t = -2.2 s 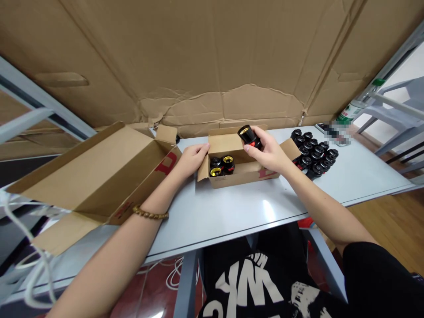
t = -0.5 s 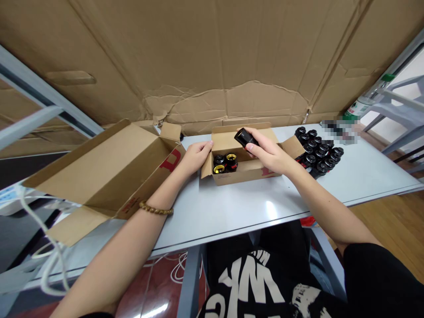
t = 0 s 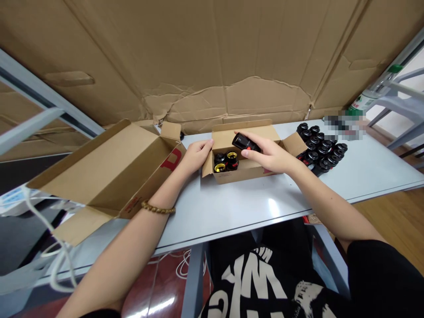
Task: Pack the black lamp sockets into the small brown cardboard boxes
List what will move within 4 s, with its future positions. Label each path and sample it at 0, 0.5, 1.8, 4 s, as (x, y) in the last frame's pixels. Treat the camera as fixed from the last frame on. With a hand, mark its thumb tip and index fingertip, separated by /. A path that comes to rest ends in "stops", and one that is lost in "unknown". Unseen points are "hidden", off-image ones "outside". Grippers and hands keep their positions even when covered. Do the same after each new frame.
black lamp socket with red button: (245, 144) (244, 143) (244, 147) (234, 166)
right hand: (240, 152)/(230, 135) (242, 149)/(231, 133) (243, 158)/(235, 140) (299, 103)/(297, 89)

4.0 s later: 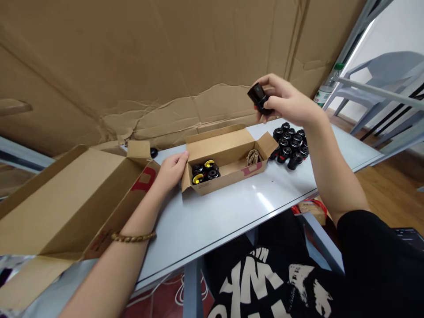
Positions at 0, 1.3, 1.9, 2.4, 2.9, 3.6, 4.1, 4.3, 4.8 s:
black lamp socket with red button: (260, 99) (220, 145) (223, 143) (223, 138) (223, 147) (225, 151) (227, 146) (228, 149) (227, 151)
right hand: (261, 104)/(257, 91) (215, 157)/(211, 141) (214, 152)/(210, 138) (217, 148)/(212, 132) (219, 153)/(211, 142) (220, 160)/(209, 147) (224, 155)/(216, 143) (225, 156)/(216, 148) (224, 160)/(216, 150)

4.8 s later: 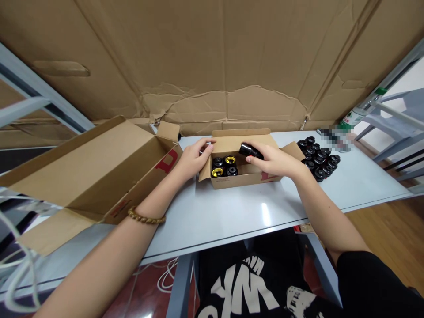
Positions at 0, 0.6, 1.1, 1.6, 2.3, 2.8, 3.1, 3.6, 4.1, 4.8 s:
black lamp socket with red button: (251, 152) (253, 154) (246, 162) (244, 171) stops
black lamp socket with red button: hidden hidden hidden hidden hidden (294, 133) (291, 120) (256, 138) stops
right hand: (248, 160)/(241, 149) (253, 160)/(249, 146) (250, 172)/(247, 160) (244, 170)/(239, 168) (300, 137)/(297, 134) (292, 139)/(294, 134) (286, 115)/(287, 118) (246, 145)/(251, 140) stops

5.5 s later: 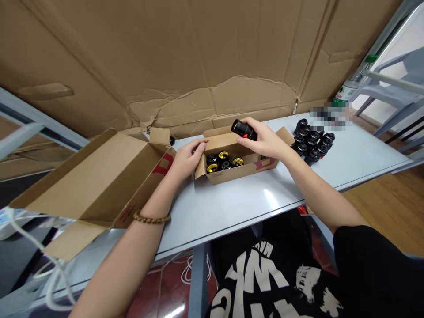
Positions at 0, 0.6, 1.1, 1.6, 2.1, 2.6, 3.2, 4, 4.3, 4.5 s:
black lamp socket with red button: (244, 131) (244, 133) (243, 132) (244, 134) (242, 137) (249, 143) (235, 153) stops
right hand: (237, 139)/(238, 131) (237, 141)/(240, 134) (235, 138)/(238, 134) (237, 143)/(238, 136) (236, 143)/(233, 134) (249, 151)/(244, 145) (243, 159)/(229, 154) (283, 145)/(282, 142) unknown

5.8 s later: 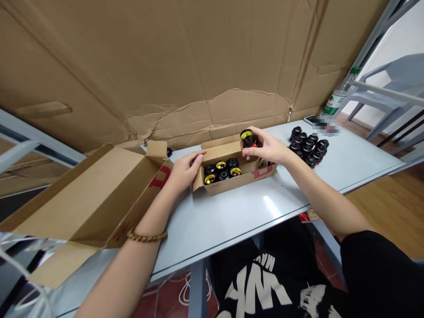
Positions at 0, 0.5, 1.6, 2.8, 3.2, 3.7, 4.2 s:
black lamp socket with red button: (250, 140) (246, 140) (247, 144) (246, 145) (247, 145) (247, 145) (247, 149)
right hand: (239, 155)/(248, 144) (239, 147)/(246, 147) (240, 154)/(238, 145) (239, 154)/(237, 145) (239, 153)/(237, 143) (238, 153)/(237, 144) (242, 160)/(244, 140)

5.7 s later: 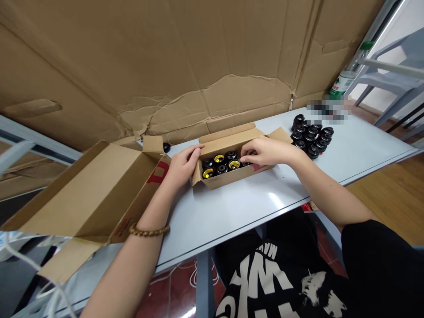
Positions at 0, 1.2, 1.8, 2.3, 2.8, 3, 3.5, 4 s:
black lamp socket with red button: hidden (281, 94) (242, 135) (244, 141) stops
right hand: (241, 161)/(245, 165) (278, 101)/(277, 92) (243, 139)/(233, 130) (242, 147)/(233, 137) (243, 142)/(234, 135) (243, 147)/(235, 136) (243, 146)/(234, 138) (244, 145)/(236, 134)

